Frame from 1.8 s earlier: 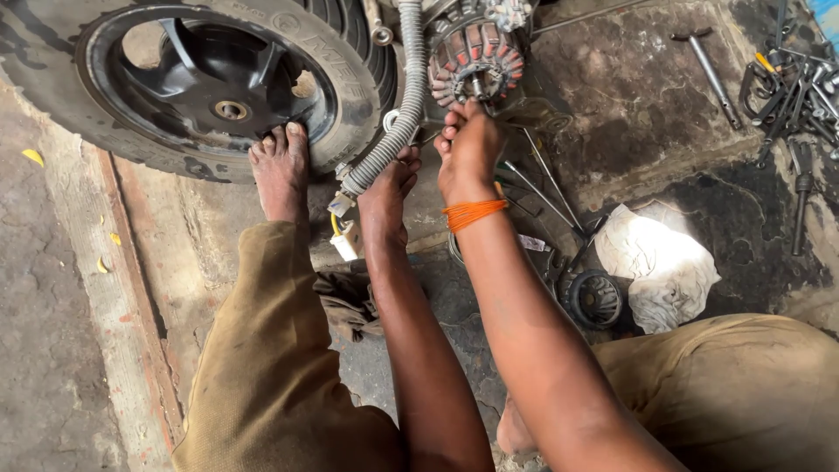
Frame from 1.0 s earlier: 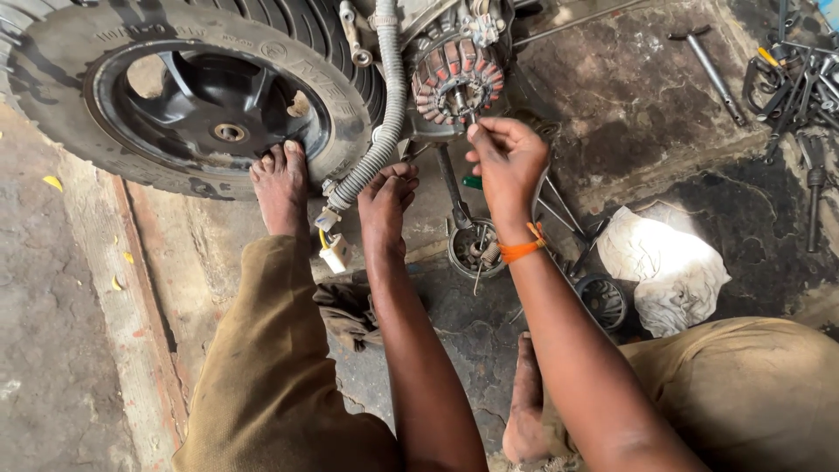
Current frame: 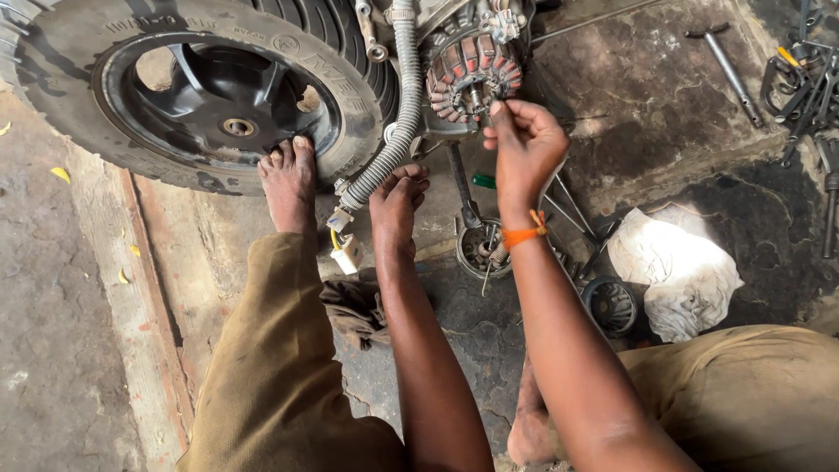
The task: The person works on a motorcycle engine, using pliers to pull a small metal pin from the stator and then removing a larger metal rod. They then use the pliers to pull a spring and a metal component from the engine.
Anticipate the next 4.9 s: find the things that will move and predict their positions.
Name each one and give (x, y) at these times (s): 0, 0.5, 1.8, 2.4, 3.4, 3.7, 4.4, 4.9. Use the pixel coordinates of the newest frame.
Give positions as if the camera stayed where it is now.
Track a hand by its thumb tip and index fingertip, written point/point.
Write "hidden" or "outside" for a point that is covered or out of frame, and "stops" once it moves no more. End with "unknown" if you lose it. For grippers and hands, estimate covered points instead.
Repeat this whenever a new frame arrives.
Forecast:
small metal bolt: (496, 101) (492, 98) hidden (450, 196) (477, 68) hidden hidden hidden
left hand: (409, 182)/(420, 172) (409, 186)/(418, 177) (431, 222)/(420, 226) (457, 200)/(461, 202) (448, 119)/(461, 119) (449, 115)/(461, 114) (471, 72)/(466, 91) (442, 63)/(433, 59)
right hand: (498, 106)/(502, 105) (490, 103)/(490, 117) (479, 116)/(477, 142) (464, 206)/(462, 193) (483, 87)/(483, 73) (487, 64)/(493, 80) unknown

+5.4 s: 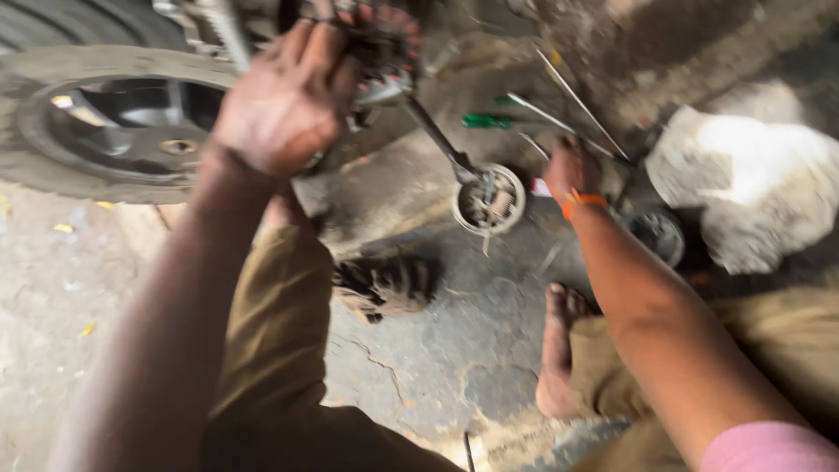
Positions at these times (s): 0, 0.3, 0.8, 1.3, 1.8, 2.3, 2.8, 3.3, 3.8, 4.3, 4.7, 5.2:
L-shaped metal hex key: (534, 144) (542, 149) (461, 93) (394, 72) (393, 74) (378, 73) (394, 84) (388, 92) (379, 94) (386, 98) (383, 87) (399, 101)
left hand: (338, 83)/(335, 60) (352, 68)/(356, 52) (351, 24)/(352, 17) (411, 53)/(417, 32) (413, 54)/(419, 31) (393, 56)/(426, 45) (416, 47)/(435, 45) (411, 55)/(430, 53) (406, 50)/(429, 51) (408, 52)/(432, 49) (401, 54)/(424, 48) (404, 55)/(420, 44)
right hand: (546, 159)/(552, 147) (542, 169)/(558, 163) (470, 110)/(463, 109) (425, 102)/(426, 92) (414, 105)/(421, 74) (413, 96)/(411, 101) (422, 101)/(431, 115) (436, 94)/(441, 139) (378, 115)/(422, 105) (413, 119)/(446, 124) (409, 102)/(415, 123) (426, 95)/(437, 122)

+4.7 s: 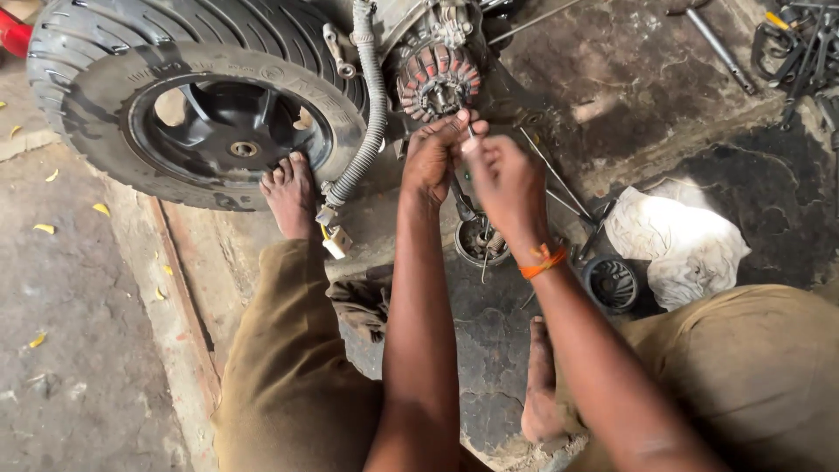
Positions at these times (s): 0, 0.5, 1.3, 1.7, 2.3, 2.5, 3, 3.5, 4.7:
L-shaped metal hex key: (469, 128) (471, 142) (466, 128) (475, 142) (449, 147) (447, 147) (447, 139) (449, 146) (451, 149)
left hand: (463, 116)/(474, 117) (462, 117)/(469, 114) (462, 118)/(471, 115) (465, 127)/(473, 121) (439, 127)/(451, 122) stops
right hand: (476, 144)/(469, 161) (480, 144)/(478, 166) (481, 138)/(470, 145) (486, 150)/(477, 155) (454, 174)/(457, 163) (450, 174)/(454, 160) (450, 157)/(450, 159) (460, 167)/(465, 191) (447, 174)/(473, 170)

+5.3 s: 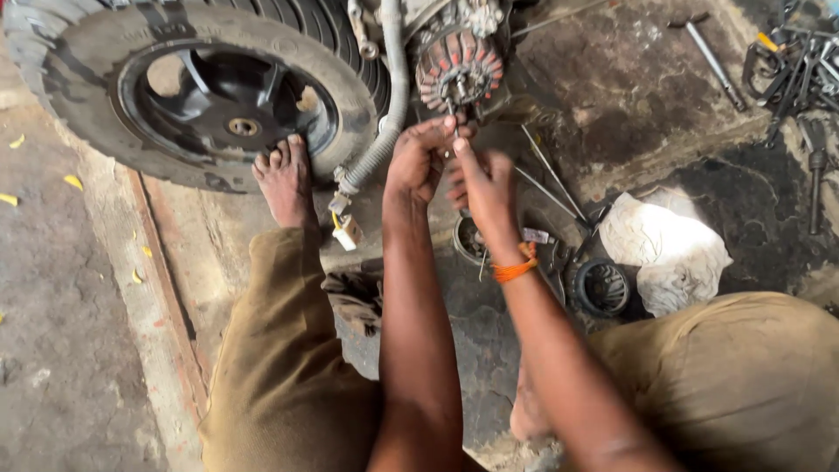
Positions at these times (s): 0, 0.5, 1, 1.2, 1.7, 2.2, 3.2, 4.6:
L-shaped metal hex key: (456, 131) (457, 131) (468, 133) (471, 124) (466, 121) (476, 120) (474, 118) (468, 115)
left hand: (450, 123)/(461, 120) (448, 124)/(460, 119) (465, 122)/(476, 111) (463, 104)/(476, 96) (457, 100)/(474, 91) (467, 102)/(479, 105) (470, 96)/(472, 117) (460, 102)/(472, 112)
right hand: (457, 144)/(462, 161) (467, 135)/(461, 151) (487, 163)/(473, 154) (484, 155)/(483, 140) (472, 153)/(478, 144) (501, 135)/(489, 145) (493, 126)/(491, 135) (492, 125)/(471, 148)

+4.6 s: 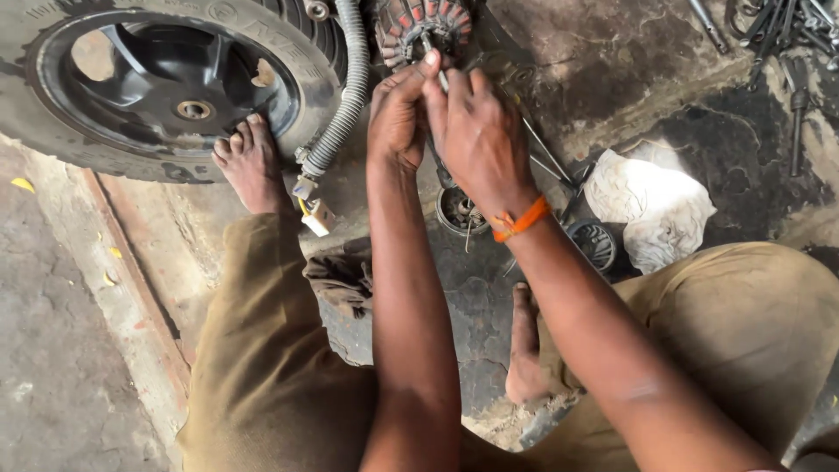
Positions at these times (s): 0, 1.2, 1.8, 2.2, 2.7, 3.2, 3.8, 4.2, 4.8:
L-shaped metal hex key: (439, 72) (438, 82) (436, 91) (434, 83) (437, 73) (422, 87) (428, 59) (434, 95) (449, 88)
left hand: (429, 57)/(444, 69) (429, 66)/(442, 71) (428, 72)/(444, 77) (428, 74)/(447, 76) (435, 73)/(451, 78) (420, 72)/(440, 84) (429, 66)/(453, 75) (426, 60)/(443, 82) (413, 78)/(442, 101)
right hand: (466, 81)/(446, 109) (439, 81)/(448, 106) (460, 102)/(439, 138) (436, 103)/(448, 123) (457, 88)/(447, 118) (458, 87)/(446, 105) (430, 94)/(442, 112) (478, 91)/(464, 125) (500, 231)/(512, 216)

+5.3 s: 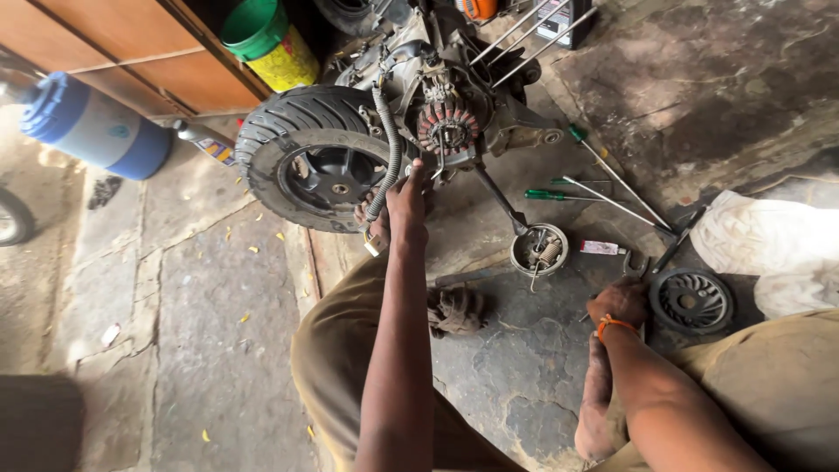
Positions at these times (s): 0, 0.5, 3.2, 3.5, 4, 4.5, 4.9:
L-shaped metal hex key: (442, 155) (442, 155) (442, 155) (442, 155) (462, 142) (449, 132) (438, 131)
metal pliers: (629, 278) (613, 278) (439, 166) (419, 177) (406, 164) (399, 163) (384, 167)
right hand: (596, 300)/(633, 277) (590, 297)/(628, 275) (491, 250)/(488, 242) (469, 249)/(474, 221) (461, 228)/(471, 214) (459, 230)/(451, 230) (438, 224)/(453, 223)

